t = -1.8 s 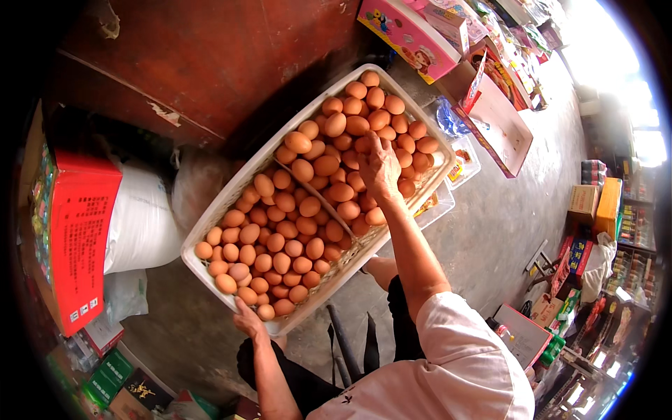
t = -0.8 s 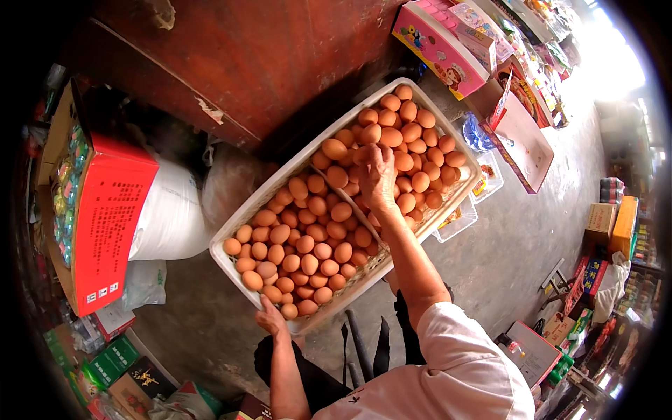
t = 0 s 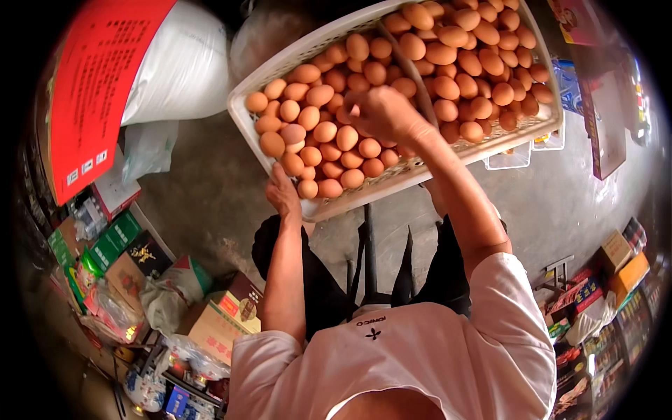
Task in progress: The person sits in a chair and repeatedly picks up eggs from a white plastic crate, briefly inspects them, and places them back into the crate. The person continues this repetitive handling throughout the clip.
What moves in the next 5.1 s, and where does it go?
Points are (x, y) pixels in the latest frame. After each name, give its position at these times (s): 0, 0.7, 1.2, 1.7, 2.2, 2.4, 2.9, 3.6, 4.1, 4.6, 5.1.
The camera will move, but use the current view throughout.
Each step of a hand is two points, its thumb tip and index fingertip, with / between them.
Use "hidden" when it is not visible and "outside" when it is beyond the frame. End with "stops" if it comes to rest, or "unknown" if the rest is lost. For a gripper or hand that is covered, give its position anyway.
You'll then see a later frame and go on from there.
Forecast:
pale pinkish-brown egg: (354, 109) (288, 143) (295, 151) (295, 151) (295, 151) (295, 151) (295, 151) (295, 151) (295, 151) (352, 164) (425, 185)
left hand: (273, 164)/(282, 167) (266, 181)/(271, 175) (258, 180)/(265, 179) (260, 179)/(269, 178) (262, 179)/(270, 177) (259, 165)/(265, 162) (266, 162)/(278, 163) (270, 178)/(283, 177) (263, 180)/(277, 177) (264, 186)/(278, 182) (279, 153)/(285, 151)
right hand: (345, 111)/(348, 106) (270, 169)/(257, 157) (369, 140)/(375, 123) (450, 85)/(458, 70) (441, 67)/(455, 53) (416, 63)/(426, 47) (388, 76)/(389, 59) (308, 202)/(307, 198) (300, 200)/(297, 188) (295, 160)/(300, 155) (322, 158)/(321, 129)

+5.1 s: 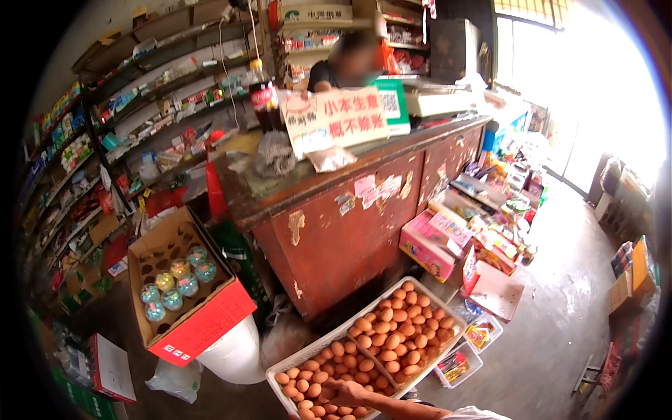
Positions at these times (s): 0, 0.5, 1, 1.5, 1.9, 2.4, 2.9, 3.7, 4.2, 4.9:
pale pinkish-brown egg: (391, 396) (440, 386) (454, 416) outside (458, 415) (451, 415) (447, 416) outside outside (437, 377)
brown egg: hidden (443, 406) outside outside outside hidden hidden hidden hidden hidden
left hand: (299, 402)/(301, 404) (319, 416)/(347, 410) unknown
right hand: (331, 397)/(328, 384) (440, 395)/(437, 382) outside/(449, 413) outside/(449, 414) outside/(451, 414) outside/(446, 408) outside/(437, 403) outside/(437, 411) outside/(437, 413) (432, 384)/(437, 370)

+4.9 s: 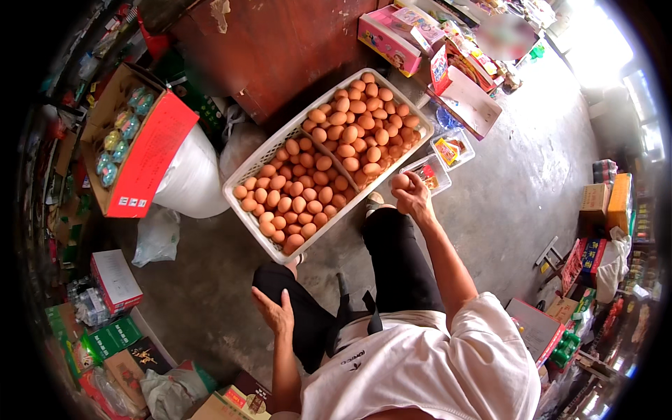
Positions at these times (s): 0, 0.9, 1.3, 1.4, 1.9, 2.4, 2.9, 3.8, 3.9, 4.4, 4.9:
pale pinkish-brown egg: (400, 182) (370, 134) stops
left hand: (284, 290)/(252, 285) (268, 273)/(257, 270) (270, 271)/(258, 268) (271, 270)/(259, 266) (275, 255)/(254, 246) (271, 263)/(254, 256) (274, 258)/(258, 251) (294, 217)/(282, 203) (292, 205)/(277, 191) (245, 209)/(246, 213) (247, 209)/(243, 215)
right hand: (395, 189)/(401, 174) (382, 124)/(389, 123) (383, 113)/(388, 110) (385, 115)/(388, 109) (295, 208)/(294, 205) (257, 213)/(255, 207) (370, 117)/(384, 113) (306, 208)/(304, 205) (290, 200)/(287, 197) (249, 196)/(244, 189) (319, 144)/(319, 131)

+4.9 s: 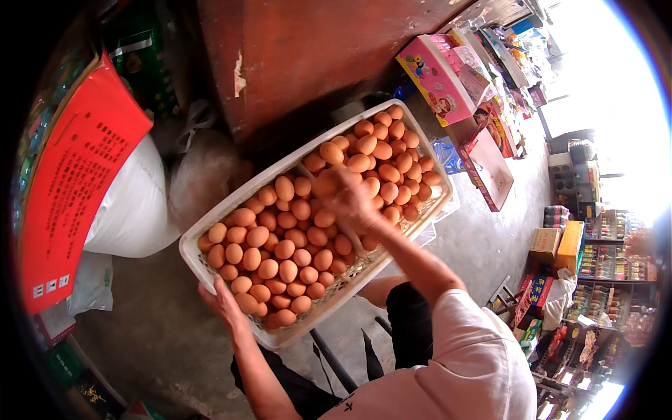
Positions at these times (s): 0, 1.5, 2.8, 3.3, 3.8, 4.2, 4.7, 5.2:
brown egg: hidden hidden hidden hidden (364, 164) (380, 158) (383, 166) hidden
left hand: (214, 275)/(203, 273) (193, 287)/(208, 269) (209, 275)/(205, 270) (211, 273)/(207, 269) stops
right hand: (327, 196)/(330, 175) (258, 288)/(251, 281) (351, 146)/(359, 129) (351, 148)/(354, 130) (360, 187)/(363, 169) (371, 174)/(376, 163) (378, 169)/(378, 154) (370, 170)/(371, 159)

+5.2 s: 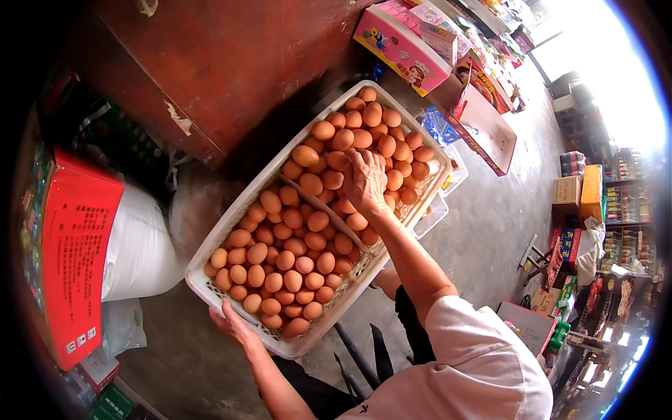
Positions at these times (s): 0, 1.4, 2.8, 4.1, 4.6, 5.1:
right hand: (347, 165)/(346, 154) (299, 302)/(297, 299) (356, 176)/(368, 165) (267, 226)/(262, 205) (267, 211)/(262, 198) (265, 214)/(259, 201)

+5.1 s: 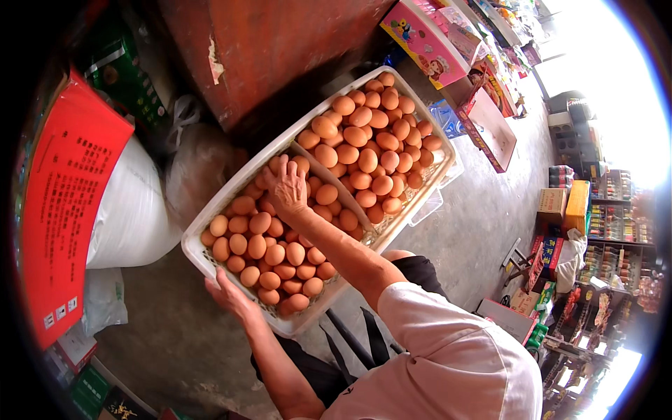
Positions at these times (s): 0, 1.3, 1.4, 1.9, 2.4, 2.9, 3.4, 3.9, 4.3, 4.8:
large brown egg: hidden (409, 115) (409, 115) (409, 115) (411, 110) (432, 119) (414, 118) (408, 118) (408, 118) hidden
right hand: (272, 183)/(268, 168) (412, 121)/(419, 114) (421, 126)/(426, 117) (425, 154)/(427, 147) (414, 110)/(407, 101) (447, 131)/(429, 102) (410, 119)/(415, 110) (424, 170)/(429, 161) (438, 156)/(447, 145) (424, 187)/(421, 182)

